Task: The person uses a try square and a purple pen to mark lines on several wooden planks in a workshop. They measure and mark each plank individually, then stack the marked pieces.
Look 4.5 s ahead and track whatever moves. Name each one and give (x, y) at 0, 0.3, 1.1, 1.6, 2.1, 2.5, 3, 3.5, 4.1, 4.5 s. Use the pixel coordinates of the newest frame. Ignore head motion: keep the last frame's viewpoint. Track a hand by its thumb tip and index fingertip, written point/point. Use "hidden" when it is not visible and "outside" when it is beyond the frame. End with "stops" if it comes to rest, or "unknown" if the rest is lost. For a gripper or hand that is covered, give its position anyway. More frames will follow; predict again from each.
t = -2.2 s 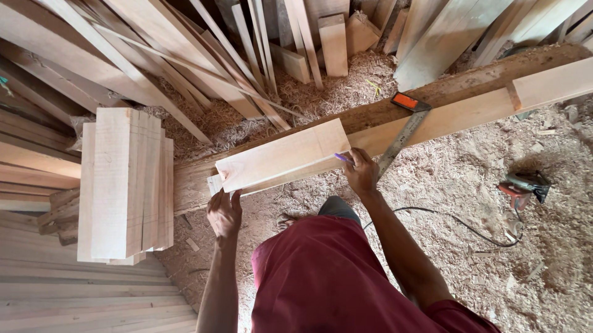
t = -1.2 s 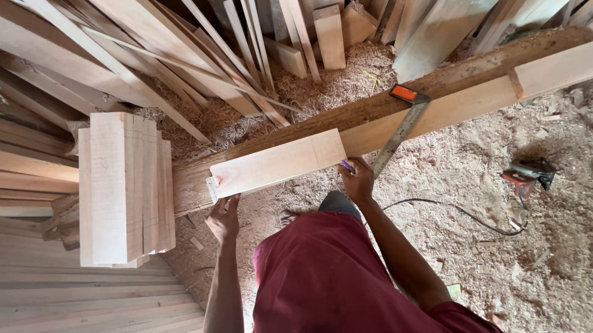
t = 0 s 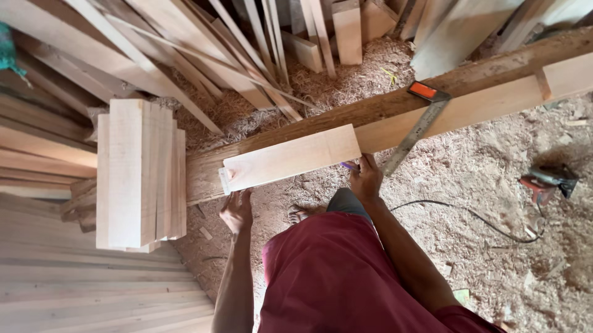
short pale wooden plank: (292, 158) (292, 158) (286, 158) (273, 162) (273, 162) (274, 163) (276, 162) (279, 162) (275, 162) (273, 165)
purple pen: (347, 166) (350, 166) (358, 165) (348, 164) (350, 168) (349, 167) (341, 171) (339, 170) (347, 168) (401, 158)
left hand: (245, 188)/(240, 191) (246, 188)/(239, 190) (251, 192)/(233, 188) (243, 193)/(227, 188) (240, 190)/(224, 194) (240, 191)/(230, 192) (236, 190)/(230, 193) (239, 190)/(229, 191) (231, 191)/(227, 191) (233, 191)/(230, 192)
right hand: (353, 163)/(353, 156) (354, 162)/(354, 156) (355, 173)/(355, 153) (348, 176)/(346, 163) (338, 167)/(344, 158) (338, 167)/(343, 160) (347, 169)/(341, 161) (345, 165)/(343, 161) (347, 168)/(348, 159) (389, 154)/(391, 151)

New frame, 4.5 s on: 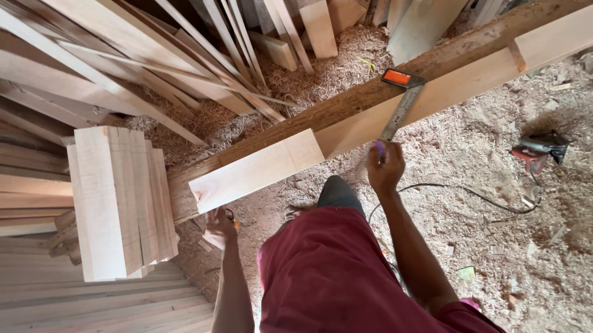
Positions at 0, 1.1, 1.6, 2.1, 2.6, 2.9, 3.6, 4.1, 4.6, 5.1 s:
short pale wooden plank: (258, 171) (256, 168) (256, 168) (256, 168) (256, 168) (256, 166) (213, 165) (203, 172) (239, 166) (255, 164)
try square with orange handle: (402, 106) (354, 164) (323, 213) (307, 191) (299, 205) (314, 202) (319, 202) (317, 203) (328, 211) (325, 185)
purple pen: (381, 151) (383, 213) (358, 249) (340, 213) (304, 223) (323, 218) (330, 218) (327, 220) (332, 219) (328, 187)
left hand: (219, 204)/(216, 206) (301, 197)/(301, 188) (315, 219)/(307, 220) (291, 196)/(276, 196) (293, 211)/(284, 208) (274, 190)/(270, 164) (223, 221)/(193, 165) (162, 174)/(186, 153) (220, 172)/(235, 163) (212, 206)/(191, 194)
right hand: (368, 148)/(370, 144) (374, 205)/(384, 207) (351, 242)/(358, 235) (332, 213)/(344, 203) (295, 228)/(313, 209) (312, 211)/(320, 213) (320, 214)/(329, 217) (318, 217)/(328, 219) (327, 218)/(331, 214) (326, 184)/(332, 163)

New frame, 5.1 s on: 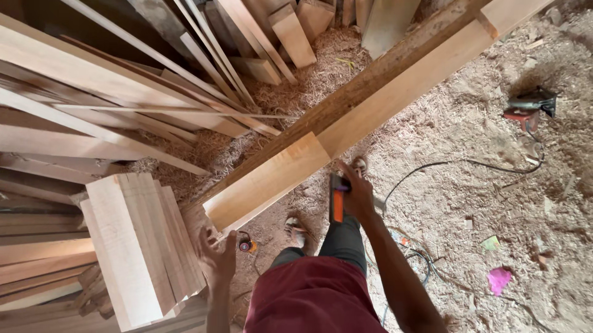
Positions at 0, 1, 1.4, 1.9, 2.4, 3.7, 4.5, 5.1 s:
try square with orange handle: (338, 187) (327, 171) (330, 170) (331, 169) (299, 228) (323, 166) stops
purple pen: (342, 189) (331, 176) (334, 174) (335, 172) (302, 232) (373, 222) (366, 226) (344, 198)
left hand: (234, 231)/(211, 224) (228, 233)/(222, 233) (228, 234)/(227, 235) (230, 235)/(222, 236) (302, 239)/(297, 240) (318, 177)/(313, 168) stops
right hand: (339, 186)/(341, 164) (332, 173)/(330, 158) (332, 170)/(331, 160) (335, 171)/(334, 159) (302, 235)/(310, 226) (372, 227)/(374, 224) (365, 231)/(366, 229) (342, 199)/(343, 198)

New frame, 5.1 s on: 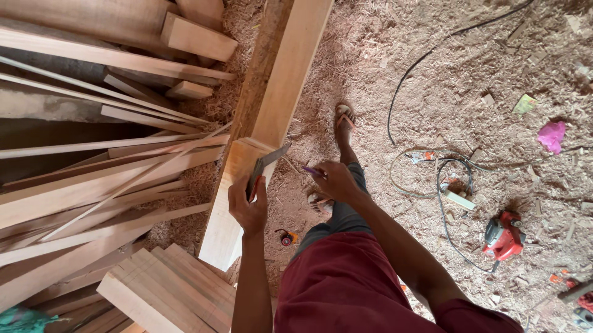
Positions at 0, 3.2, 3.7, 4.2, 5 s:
short pale wooden plank: (231, 203) (241, 198) (247, 182) (231, 202) (231, 202)
purple pen: (313, 171) hidden (294, 127) (320, 156) (354, 194)
left hand: (262, 178)/(248, 175) (240, 248)/(228, 249) (244, 247)/(234, 246) (227, 277)/(214, 279) (257, 183)/(236, 170)
right hand: (312, 174)/(313, 172) (245, 165)/(238, 160) (296, 139)/(287, 131) (334, 175)/(332, 175) (352, 201)/(356, 207)

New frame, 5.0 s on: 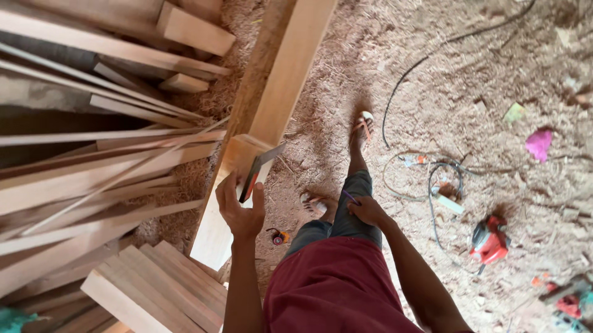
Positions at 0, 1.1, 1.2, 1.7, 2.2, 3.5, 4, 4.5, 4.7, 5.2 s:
purple pen: (350, 197) (351, 190) (350, 189) (338, 188) (284, 144) (242, 133) stops
left hand: (257, 185)/(235, 171) (258, 176)/(247, 173) (258, 176)/(247, 173) (259, 179)/(241, 172) (252, 249)/(246, 252) (239, 239)/(228, 249) stops
right hand: (348, 205)/(351, 211) (348, 196)/(352, 204) (348, 196)/(352, 204) (336, 192)/(341, 198) (289, 158)/(278, 141) (252, 133)/(254, 134) (254, 134)/(257, 131) stops

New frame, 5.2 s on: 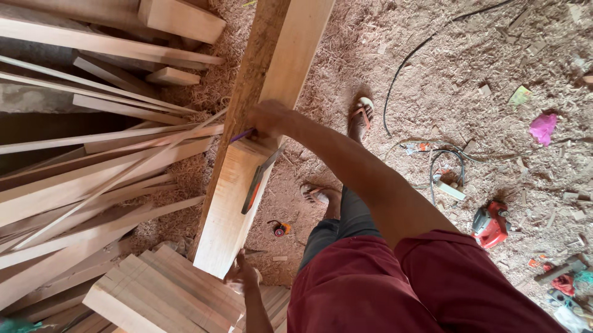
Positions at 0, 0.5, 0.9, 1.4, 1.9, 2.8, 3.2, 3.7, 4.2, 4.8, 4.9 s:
purple pen: (242, 135) (243, 136) (243, 136) (242, 136) (307, 142) (287, 157) (284, 157) (322, 157) (344, 187) (351, 183) (353, 182)
left hand: (240, 246)/(235, 251) (240, 247)/(234, 252) (239, 249)/(235, 251) (238, 248)/(236, 253) (238, 251)/(233, 251) (240, 251)/(235, 250) (239, 250)/(234, 250) (200, 283)/(199, 279) (244, 211)/(225, 196) (262, 187)/(249, 180) (261, 187)/(249, 182)
right hand: (255, 135)/(258, 132) (255, 136)/(260, 135) (259, 135)/(258, 137) (259, 136)/(257, 136) (293, 145)/(295, 147) (271, 168)/(271, 168) (272, 169)/(270, 169) (312, 167)/(309, 169) (346, 193)/(349, 194) (354, 191)/(354, 192) (355, 190)/(355, 191)

